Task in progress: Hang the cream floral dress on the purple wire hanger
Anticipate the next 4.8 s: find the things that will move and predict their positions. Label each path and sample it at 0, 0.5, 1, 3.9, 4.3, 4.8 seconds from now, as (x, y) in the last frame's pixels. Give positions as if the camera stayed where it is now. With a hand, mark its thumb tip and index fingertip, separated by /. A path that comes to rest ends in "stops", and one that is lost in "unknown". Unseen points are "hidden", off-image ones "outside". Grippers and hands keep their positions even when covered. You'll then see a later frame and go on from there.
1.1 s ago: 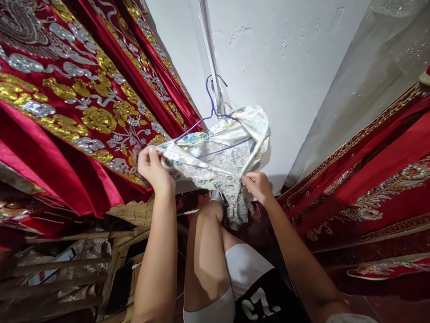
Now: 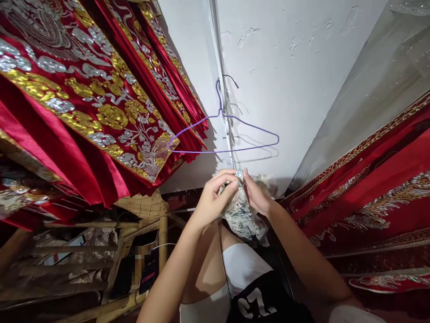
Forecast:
cream floral dress: (242, 208) (228, 190) (235, 197) (224, 169) (224, 170) (228, 171)
purple wire hanger: (223, 131) (223, 131) (223, 131) (234, 124) (225, 132) (232, 129)
left hand: (237, 183)/(238, 185) (214, 200)/(212, 203) (207, 214)/(199, 217) (190, 168)/(214, 169) (219, 190)/(214, 183) (228, 205)/(224, 197)
right hand: (239, 170)/(230, 187) (238, 152)/(234, 137) unknown

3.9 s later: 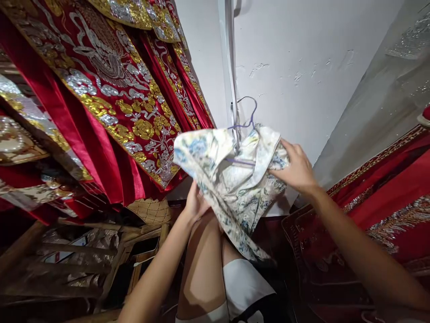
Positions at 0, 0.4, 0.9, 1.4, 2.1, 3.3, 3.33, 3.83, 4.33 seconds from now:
purple wire hanger: (243, 139) (235, 145) (241, 142) stops
left hand: (202, 176)/(222, 179) (225, 199)/(220, 193) (233, 215)/(229, 207) (238, 223)/(231, 210) (237, 220)/(230, 210) (243, 223)/(235, 214) (243, 223)/(235, 213) (244, 218)/(235, 208) (229, 205)/(221, 197)
right hand: (266, 166)/(275, 137) (262, 169)/(267, 141) (241, 218)/(243, 229) (240, 222)/(243, 231) (239, 222)/(241, 226) (245, 215)/(247, 223) (246, 212)/(248, 221) (242, 140)/(242, 146) (247, 140)/(245, 145)

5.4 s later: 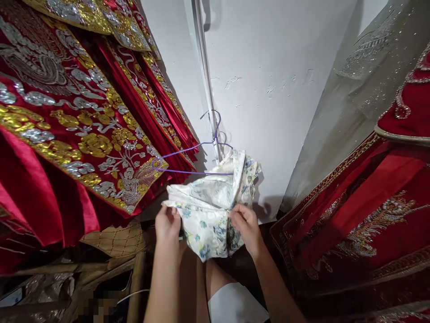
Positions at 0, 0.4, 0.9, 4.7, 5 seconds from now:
cream floral dress: (214, 208) (224, 236) (229, 232) (219, 206) (212, 201)
left hand: (168, 195)/(168, 204) (200, 213)/(205, 217) (214, 218)/(218, 227) unknown
right hand: (231, 213)/(236, 221) (235, 219)/(235, 232) unknown

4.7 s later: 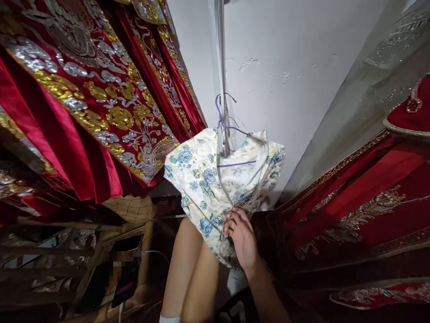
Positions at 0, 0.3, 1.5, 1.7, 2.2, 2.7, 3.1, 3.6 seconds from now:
cream floral dress: (222, 187) (215, 182) (230, 182) (236, 181) (225, 184) (225, 176) (230, 206) (229, 210)
right hand: (237, 216)/(234, 213) (227, 208)/(228, 217) (232, 151)/(232, 159) (227, 140)/(228, 149) (228, 152)/(228, 162) (230, 212)/(233, 223) (235, 192)/(222, 198) (236, 174)/(233, 169)

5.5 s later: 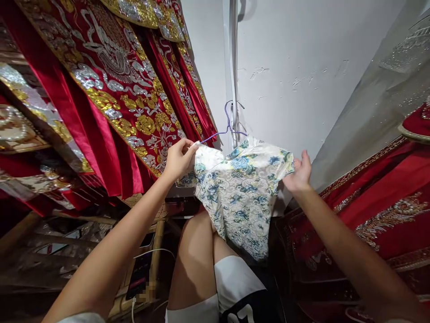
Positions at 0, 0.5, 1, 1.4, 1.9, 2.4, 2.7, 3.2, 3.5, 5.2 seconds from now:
cream floral dress: (241, 190) (210, 234) (227, 197) (228, 180) (226, 185) (229, 186) (229, 185) (234, 179) (241, 175) (237, 178)
purple wire hanger: (229, 137) (182, 190) (239, 160) (236, 138) (238, 143) stops
left hand: (197, 145)/(195, 148) (182, 138)/(200, 156) (205, 171)/(224, 179) (212, 185)/(210, 180) (221, 219)/(215, 204) (223, 225)/(218, 209) (221, 219)/(218, 209) (231, 220)/(230, 214) (244, 221)/(246, 225) (192, 177)/(193, 181)
right hand: (306, 141)/(276, 146) (237, 199)/(226, 169) (282, 168)/(284, 160) (269, 159)/(274, 140) (245, 202)/(245, 201) (242, 205)/(243, 216) (244, 210)/(248, 220) (229, 220)/(228, 228) (238, 174)/(236, 180) (243, 205)/(243, 215)

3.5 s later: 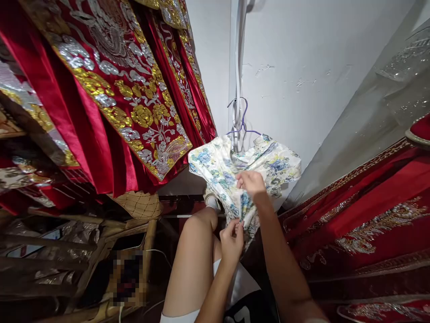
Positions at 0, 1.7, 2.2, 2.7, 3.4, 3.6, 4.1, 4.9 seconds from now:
cream floral dress: (242, 175) (237, 178) (247, 205) (240, 208) (238, 201) (237, 193) (237, 190) (240, 196)
purple wire hanger: (243, 137) (243, 137) (243, 137) (243, 137) (243, 137) (243, 137) (257, 145) (255, 148)
left hand: (243, 222)/(244, 227) (190, 176)/(192, 180) (226, 183)/(225, 188) (241, 207)/(241, 193) (197, 196)/(199, 196) (191, 173)/(195, 173) (180, 160)/(190, 152) (187, 159)/(193, 161)
right hand: (239, 174)/(237, 180) (244, 206)/(243, 216) (244, 205)/(242, 215) (239, 194)/(239, 185) (265, 170)/(264, 172) (270, 169)/(267, 171) (271, 171)/(268, 171) (267, 174)/(266, 178)

